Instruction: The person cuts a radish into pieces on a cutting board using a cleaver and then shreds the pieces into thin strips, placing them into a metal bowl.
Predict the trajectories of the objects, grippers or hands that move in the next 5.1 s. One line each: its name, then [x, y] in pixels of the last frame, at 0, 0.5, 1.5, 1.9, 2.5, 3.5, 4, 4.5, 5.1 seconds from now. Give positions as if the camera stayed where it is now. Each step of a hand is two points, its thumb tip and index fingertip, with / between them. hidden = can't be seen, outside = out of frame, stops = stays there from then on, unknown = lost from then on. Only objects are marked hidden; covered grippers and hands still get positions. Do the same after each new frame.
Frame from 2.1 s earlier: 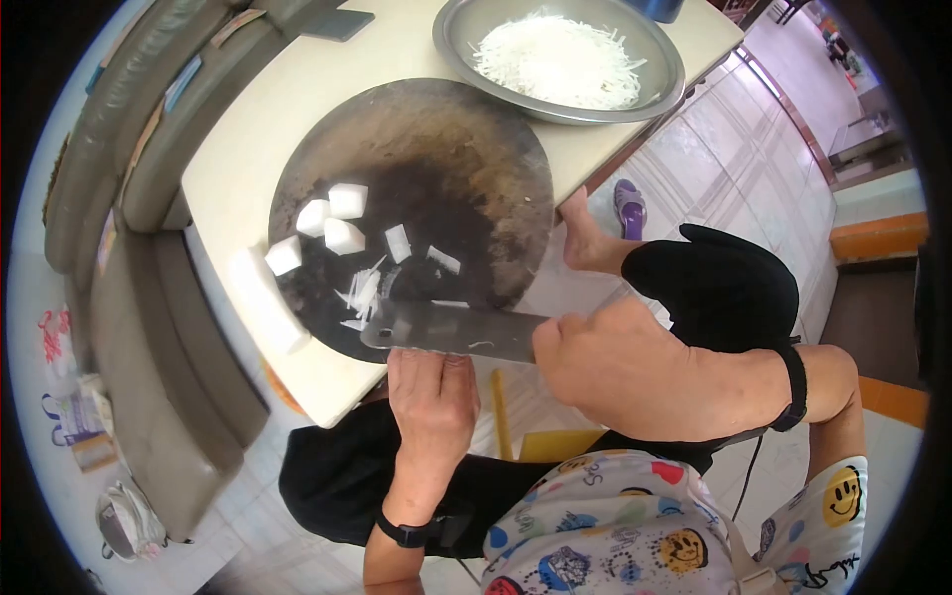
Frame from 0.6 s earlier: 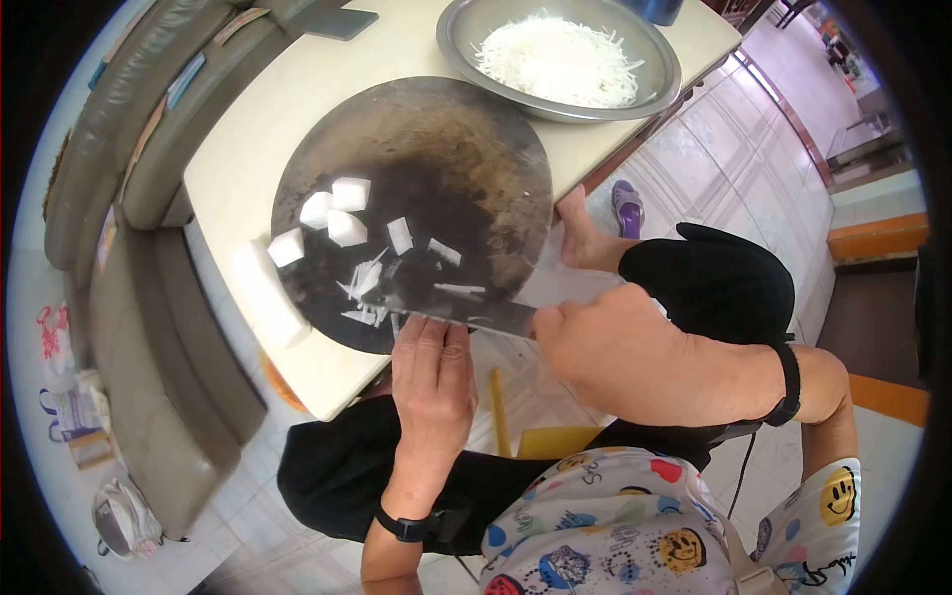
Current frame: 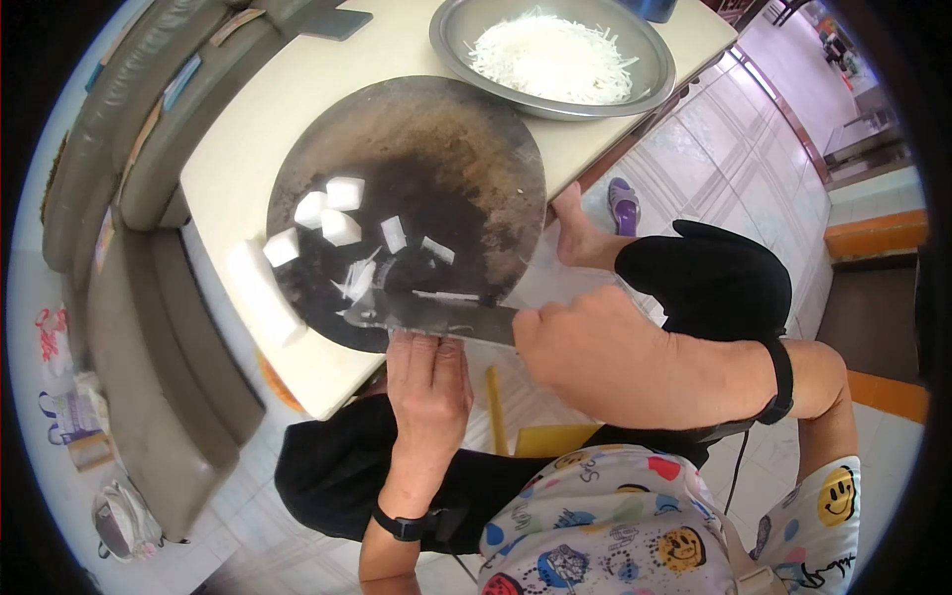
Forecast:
steel cleaver with black handle: [449, 318] [468, 326] [457, 308] [482, 246] [513, 200] [543, 193] [525, 242] [505, 313] [463, 321]
narrow white radish slice: [437, 250] [437, 250] [437, 250] [437, 250] [437, 250] [437, 250] [458, 290] [471, 301] hidden
left hand: [448, 344]/[451, 330] [455, 344]/[452, 329] [452, 339]/[449, 320] [384, 298]/[376, 272] [468, 325]/[466, 300] [409, 291]/[414, 264] [464, 322]/[454, 278] [466, 334]/[459, 310] [459, 343]/[457, 323]
right hand: [566, 366]/[555, 346] [587, 370]/[576, 347] [571, 354]/[569, 340] [554, 297]/[577, 321] [570, 252]/[571, 273] [597, 252]/[597, 273] [594, 299]/[604, 312] [622, 368]/[620, 349] [586, 381]/[575, 356]

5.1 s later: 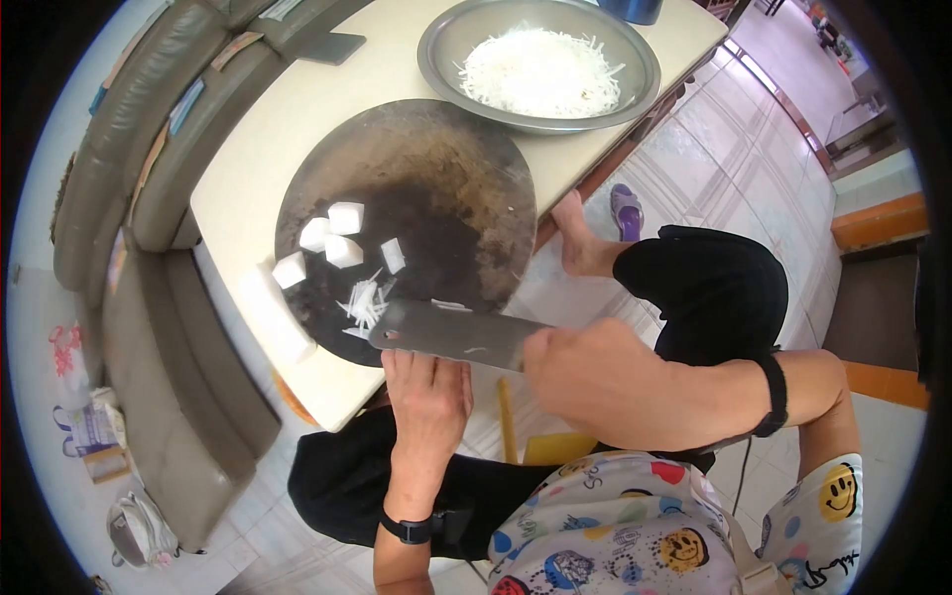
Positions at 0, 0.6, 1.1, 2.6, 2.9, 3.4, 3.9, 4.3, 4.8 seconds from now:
steel cleaver with black handle: [458, 336] [482, 335] [453, 288] [505, 240] [510, 235] [524, 234] [508, 291] [497, 321] [477, 316]
rectangular white radish slice: [393, 256] [393, 256] [393, 256] [393, 256] [393, 256] [410, 267] [457, 296] [457, 316] hidden
left hand: [458, 356]/[454, 338] [455, 353]/[454, 338] [417, 335]/[409, 312] [430, 321]/[423, 308] [382, 312]/[381, 294] [406, 275]/[405, 249] [466, 327]/[459, 300] [466, 346]/[464, 314] [467, 341]/[464, 323]
right hand: [579, 390]/[567, 366] [598, 388]/[594, 377] [553, 340]/[557, 328] [547, 285]/[552, 305] [555, 280]/[557, 301] [567, 285]/[575, 308] [602, 347]/[608, 335] [613, 385]/[609, 361] [586, 387]/[577, 357]

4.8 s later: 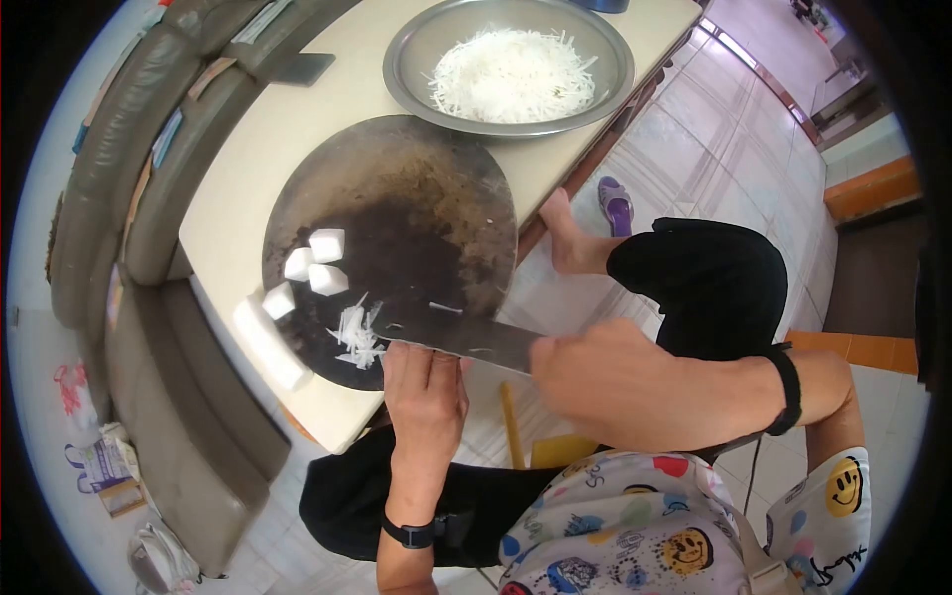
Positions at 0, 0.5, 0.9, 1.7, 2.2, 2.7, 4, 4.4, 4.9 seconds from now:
steel cleaver with black handle: [463, 336] [455, 333] [429, 328] [433, 322] [414, 324] [436, 337] [431, 328] [438, 331] [420, 300]
right hand: [579, 398]/[567, 369] [573, 391]/[568, 377] [528, 383]/[524, 359] [534, 379]/[534, 357] [520, 385]/[511, 366] [537, 393]/[534, 376] [543, 388]/[537, 370] [540, 386]/[535, 365] [522, 353]/[527, 341]

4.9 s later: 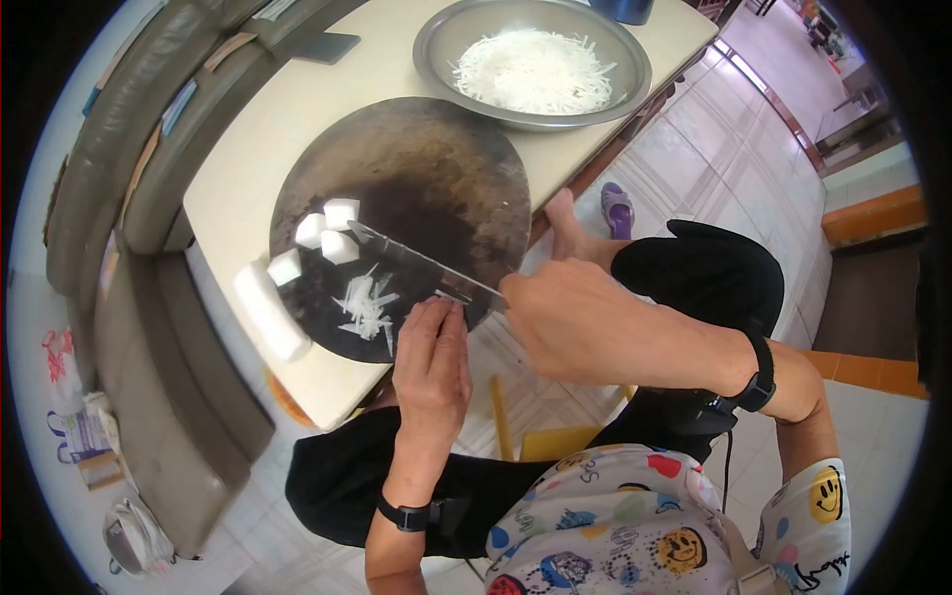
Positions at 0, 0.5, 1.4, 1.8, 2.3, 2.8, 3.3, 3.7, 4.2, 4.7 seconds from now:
steel cleaver with black handle: [436, 269] [469, 256] [474, 176] [489, 281] [405, 340] [339, 414] [602, 92] [693, 104] [702, 100] [683, 99]
pile of thin radish strips: [366, 305] [366, 305] [366, 305] [374, 299] [322, 318] [276, 335] [329, 265] [459, 34] hidden hidden
left hand: [456, 329]/[456, 309] [452, 328]/[448, 295] [359, 312]/[357, 294] [372, 299]/[334, 274] [361, 300]/[333, 274] [253, 346]/[250, 311] [288, 248]/[304, 219] [391, 20]/[409, 27] outside/[444, 4] [315, 99]/[334, 106]
right hand: [532, 329]/[538, 317] [558, 328]/[561, 310] [533, 223]/[551, 253] [533, 326]/[540, 351] [432, 391]/[440, 410] [437, 474]/[436, 455] [632, 167]/[626, 184] [691, 137]/[680, 146] [701, 135]/[691, 151] [685, 139]/[673, 147]

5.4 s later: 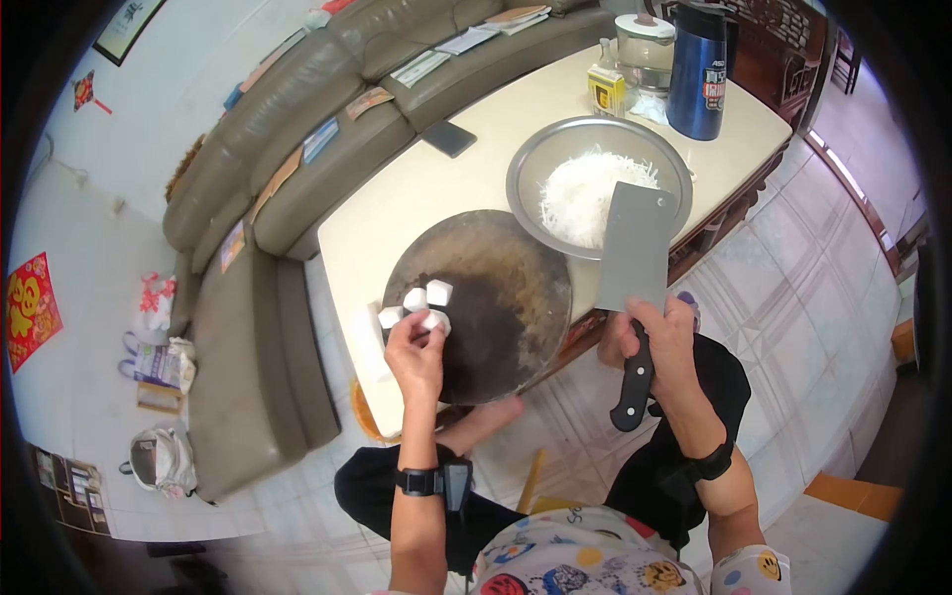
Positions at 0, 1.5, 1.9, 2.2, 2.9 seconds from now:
steel cleaver with black handle: [635, 253] [499, 316] [501, 313] [478, 321] [479, 321]
white radish chunk: [436, 321] [461, 362] stops
left hand: [439, 327]/[426, 314] [469, 377]/[443, 353] stops
right hand: [632, 299]/[625, 304] [526, 367]/[530, 362] [520, 373]/[531, 357] [510, 373]/[521, 363] [506, 367]/[520, 360]

